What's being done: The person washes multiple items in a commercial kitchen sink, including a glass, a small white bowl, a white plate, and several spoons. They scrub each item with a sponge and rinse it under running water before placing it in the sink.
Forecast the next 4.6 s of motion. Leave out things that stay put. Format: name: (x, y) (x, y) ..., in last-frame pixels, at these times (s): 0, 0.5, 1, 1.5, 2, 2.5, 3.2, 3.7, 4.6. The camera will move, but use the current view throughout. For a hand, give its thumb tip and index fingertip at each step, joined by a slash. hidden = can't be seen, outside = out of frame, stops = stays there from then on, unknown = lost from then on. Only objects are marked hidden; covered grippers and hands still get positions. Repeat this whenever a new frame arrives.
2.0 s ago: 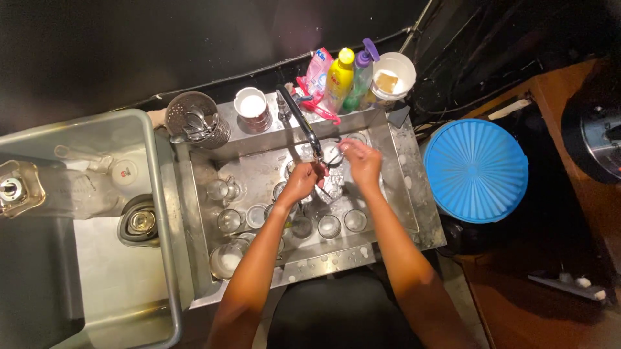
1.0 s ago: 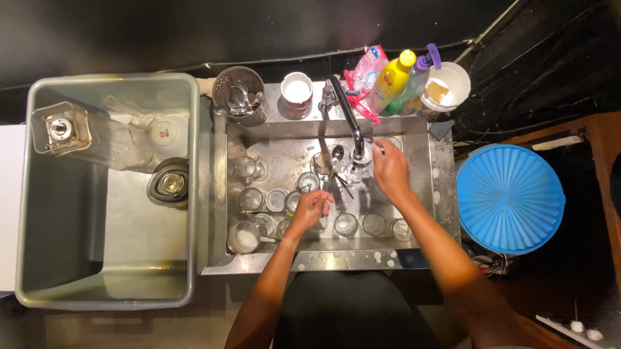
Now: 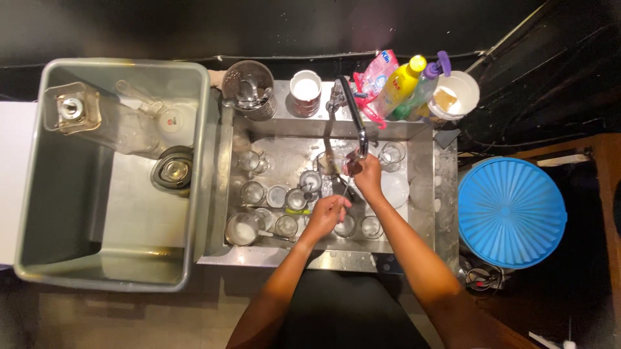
metal spoon: (347, 185) (352, 176) (353, 177) (348, 185) (356, 181) (370, 151) (366, 169) (336, 171) (265, 93)
left hand: (343, 199)/(348, 207) (348, 185)/(355, 194) (349, 182)/(354, 194) (348, 195)/(354, 203) (352, 197)/(360, 199) (374, 158)/(370, 156) (348, 189)/(348, 188) (304, 199)/(301, 191) (234, 196)/(233, 189)
right hand: (354, 151)/(348, 158) (356, 154)/(352, 153) (359, 163)/(354, 158) (351, 160)/(347, 158) (356, 162)/(350, 158) (388, 154)/(387, 147) (389, 152)/(388, 146) (359, 159)/(356, 156) (273, 99)/(274, 79)

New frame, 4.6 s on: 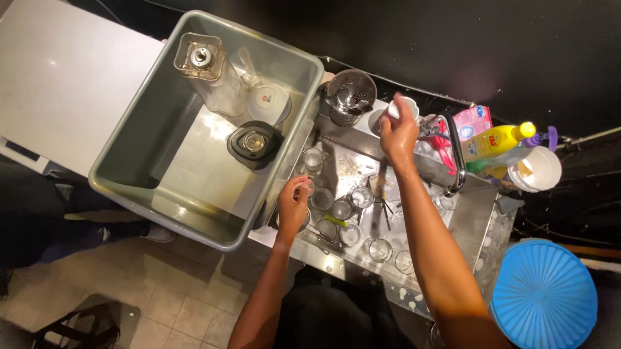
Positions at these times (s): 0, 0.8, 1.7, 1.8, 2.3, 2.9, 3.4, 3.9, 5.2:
metal spoon: hidden (356, 173) (350, 172) (351, 170) (399, 187) (426, 212) (444, 230) (448, 226) (432, 229)
left hand: (307, 185)/(307, 179) (328, 185)/(328, 178) (332, 196)/(331, 190) (332, 196)/(332, 190) (369, 211)/(367, 202) (395, 240)/(388, 225) (406, 229)/(406, 236) (410, 225)/(411, 234) (403, 212)/(398, 229)
right hand: (385, 116)/(395, 101) (394, 195)/(391, 193) (347, 186)/(352, 183) (350, 185)/(353, 184) (395, 204)/(395, 191) (403, 208)/(401, 202) (418, 211)/(412, 204) (417, 204)/(413, 197) (413, 201)/(412, 194)

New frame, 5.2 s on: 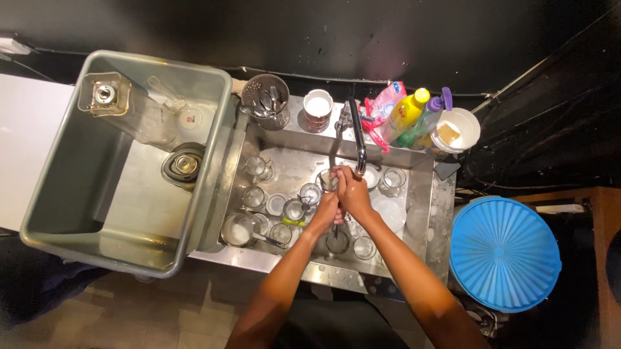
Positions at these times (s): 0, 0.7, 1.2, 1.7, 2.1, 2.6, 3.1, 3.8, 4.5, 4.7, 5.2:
metal spoon: (339, 197) (322, 186) (327, 171) (291, 121) (254, 98) hidden hidden hidden hidden hidden hidden
metal spoon: hidden hidden hidden hidden hidden hidden hidden (351, 173) (343, 182) stops
left hand: (341, 188)/(340, 207) (285, 192)/(293, 201) (281, 195)/(287, 191) (253, 180)/(258, 175) (242, 177)/(247, 173) (251, 184)/(254, 179) (270, 191)/(273, 185) (311, 190)/(310, 182) (342, 195)/(345, 205) stops
right hand: (341, 175)/(339, 169) (349, 176)/(349, 172) (342, 173)/(341, 166) (298, 128)/(298, 121) (265, 100)/(262, 89) (330, 165)/(328, 160) (299, 212)/(301, 196) (344, 164)/(346, 160) (345, 164)/(345, 160) (345, 159)/(343, 165) (371, 138)/(372, 127)

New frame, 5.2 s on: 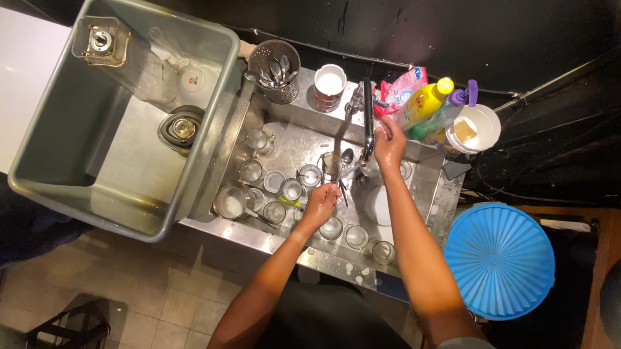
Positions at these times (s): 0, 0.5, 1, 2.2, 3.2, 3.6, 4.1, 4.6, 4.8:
left hand: (336, 186)/(340, 197) (337, 181)/(341, 192) (337, 182)/(340, 192) (341, 184)/(344, 196) (339, 183)/(343, 197) (353, 151)/(360, 165) (343, 180)/(342, 191) (333, 174)/(333, 186) (341, 182)/(340, 194)
right hand: (380, 128)/(383, 116) (386, 108)/(387, 99) (388, 105)/(385, 96) (347, 149)/(342, 158) (344, 154)/(338, 153) (352, 163)/(354, 150) (358, 155)/(356, 147) (342, 148)/(340, 142) (357, 142)/(347, 145)

